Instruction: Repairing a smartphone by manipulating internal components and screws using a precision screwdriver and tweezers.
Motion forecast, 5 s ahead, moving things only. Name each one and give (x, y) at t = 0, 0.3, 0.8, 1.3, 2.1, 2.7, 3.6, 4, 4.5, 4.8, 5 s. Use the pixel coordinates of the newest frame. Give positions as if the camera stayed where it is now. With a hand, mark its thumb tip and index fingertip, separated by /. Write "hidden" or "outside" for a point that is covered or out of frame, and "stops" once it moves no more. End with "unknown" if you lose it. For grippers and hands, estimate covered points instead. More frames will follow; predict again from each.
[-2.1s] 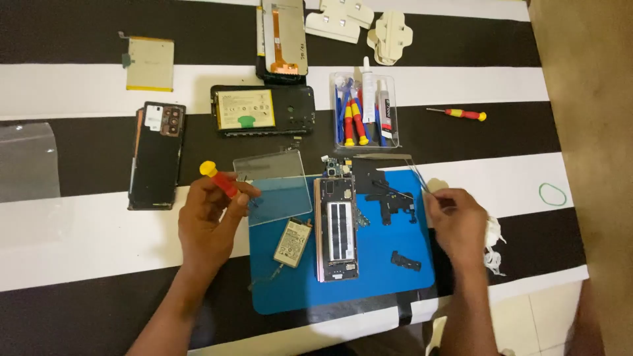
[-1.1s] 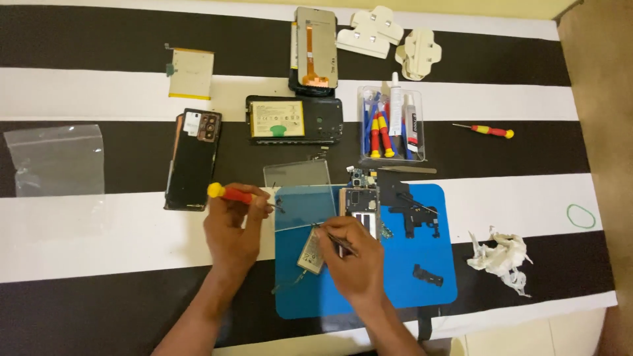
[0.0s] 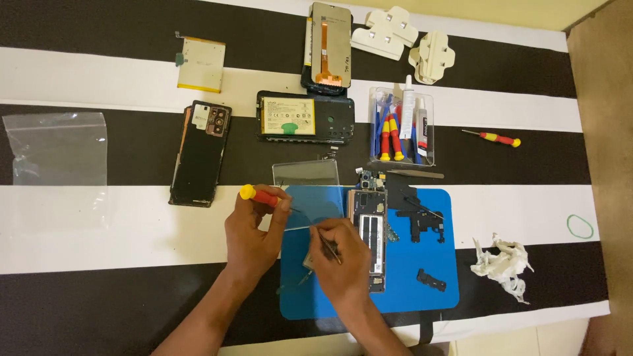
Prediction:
red and yellow precision screwdriver: (265, 198) (264, 199) (311, 211) (313, 209) (323, 213) stops
metal tweezers: (329, 246) (352, 253) (402, 252) (399, 250) (396, 248) (396, 249) stops
left hand: (286, 204)/(278, 193) (287, 205)/(277, 193) (333, 219)/(330, 211) (336, 215)/(333, 208) (341, 218)/(339, 213) stops
right hand: (312, 232)/(316, 239) (332, 238)/(334, 240) (386, 249)/(389, 248) (378, 246)/(383, 241) (378, 246)/(382, 240) (378, 245)/(382, 241) stops

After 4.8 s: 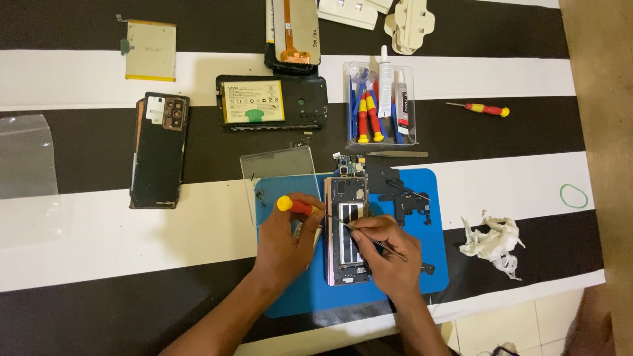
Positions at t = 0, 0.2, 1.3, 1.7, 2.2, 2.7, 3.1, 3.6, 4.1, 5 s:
red and yellow precision screwdriver: (301, 208) (301, 208) (302, 210) (302, 209) (303, 211) (308, 215) (316, 219) (328, 211) (345, 209) (349, 217)
metal tweezers: (377, 242) (377, 241) (376, 236) (377, 236) (377, 238) (377, 237) (385, 239) (495, 220) (465, 208) (473, 217)
left hand: (318, 212)/(316, 204) (319, 213)/(316, 204) (320, 214)/(317, 204) (321, 214)/(317, 204) (321, 215)/(317, 204) (324, 220)/(322, 207) (327, 224)/(326, 210) (336, 221)/(341, 204) (348, 225)/(348, 208) (338, 216)/(346, 206)
right hand: (354, 237)/(361, 237) (354, 238)/(363, 234) (357, 235)/(362, 232) (357, 235)/(363, 232) (358, 234)/(363, 231) (358, 235)/(364, 234) (366, 237)/(375, 235) (480, 218)/(533, 207) (482, 201)/(544, 193) (346, 224)/(348, 217)

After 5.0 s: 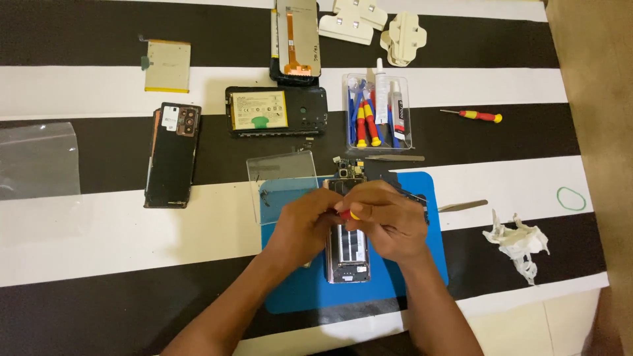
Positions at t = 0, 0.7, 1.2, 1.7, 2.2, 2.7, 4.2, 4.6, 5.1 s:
red and yellow precision screwdriver: (347, 214) (342, 212) (343, 211) (338, 212) (338, 207) (338, 213) (334, 208) (265, 175) (244, 167)
left hand: (337, 215)/(345, 205) (337, 212)/(343, 189) (342, 222)/(342, 172) (332, 211)/(336, 169) (327, 212)/(336, 163) (338, 219)/(337, 167) (328, 212)/(341, 170) (273, 191)/(267, 152) (255, 177)/(250, 152)
right hand: (343, 219)/(344, 210) (334, 215)/(336, 206) (343, 213)/(347, 206) (328, 228)/(332, 212) (335, 207)/(329, 213) (332, 215)/(327, 219) (334, 207)/(337, 211) (474, 204)/(482, 202) (464, 205)/(462, 230)

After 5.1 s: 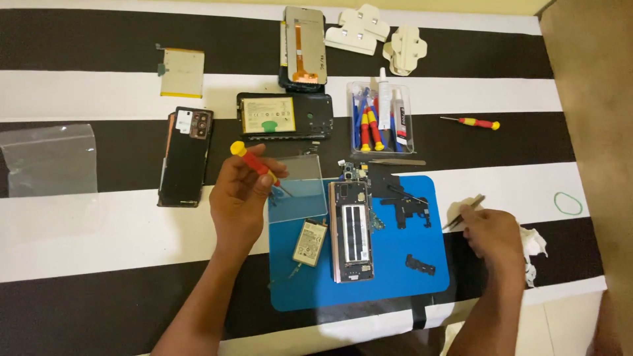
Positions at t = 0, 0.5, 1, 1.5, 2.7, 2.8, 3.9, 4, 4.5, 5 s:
red and yellow precision screwdriver: (257, 165) (268, 170) (266, 169) (241, 164) (278, 185) (302, 202) (326, 220) (326, 220) (327, 223) (328, 225)
metal tweezers: (465, 212) (462, 245) (439, 251) (333, 221) (370, 266) (378, 274) stops
left hand: (268, 175)/(263, 152) (279, 180)/(276, 160) (278, 179)/(274, 157) (253, 169)/(245, 150) (292, 193)/(291, 181) (314, 208)/(313, 197) (329, 227)/(335, 220) stops
right hand: (465, 207)/(463, 231) (453, 250)/(451, 242) (416, 254)/(419, 249) (317, 219)/(319, 219) (357, 259)/(369, 272) (362, 269)/(377, 283) (358, 269)/(369, 278) stops

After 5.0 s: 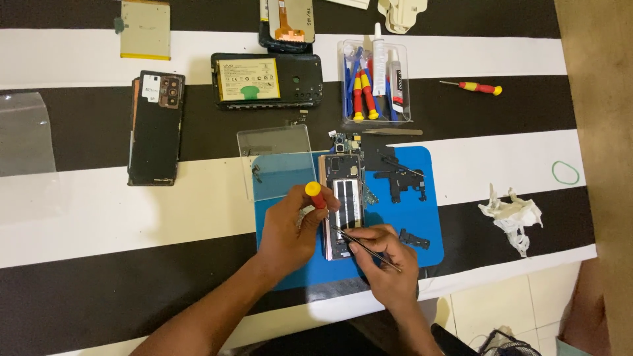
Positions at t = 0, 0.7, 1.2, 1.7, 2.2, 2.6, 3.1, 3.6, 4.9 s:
red and yellow precision screwdriver: (318, 202) (319, 202) (325, 208) stops
left hand: (322, 208)/(328, 201) (323, 208)/(327, 203) (325, 215)/(336, 206) stops

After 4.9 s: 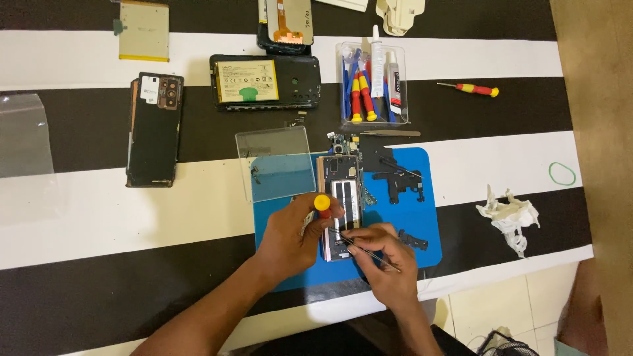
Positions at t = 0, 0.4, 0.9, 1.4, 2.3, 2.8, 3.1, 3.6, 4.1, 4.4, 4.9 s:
metal tweezers: (371, 253) (373, 250) (372, 252) (363, 262) (364, 258) (371, 252) (372, 251) (374, 247) (375, 239) (375, 239) (375, 246)
right hand: (349, 250)/(356, 246) (350, 247)/(355, 243) (352, 250)/(357, 247) (343, 249)/(352, 255) (346, 248)/(353, 252) (352, 244)/(357, 249) (352, 246)/(356, 246) (354, 242)/(358, 243) (356, 237)/(360, 236) (358, 238)/(362, 237) (357, 244)/(359, 241)

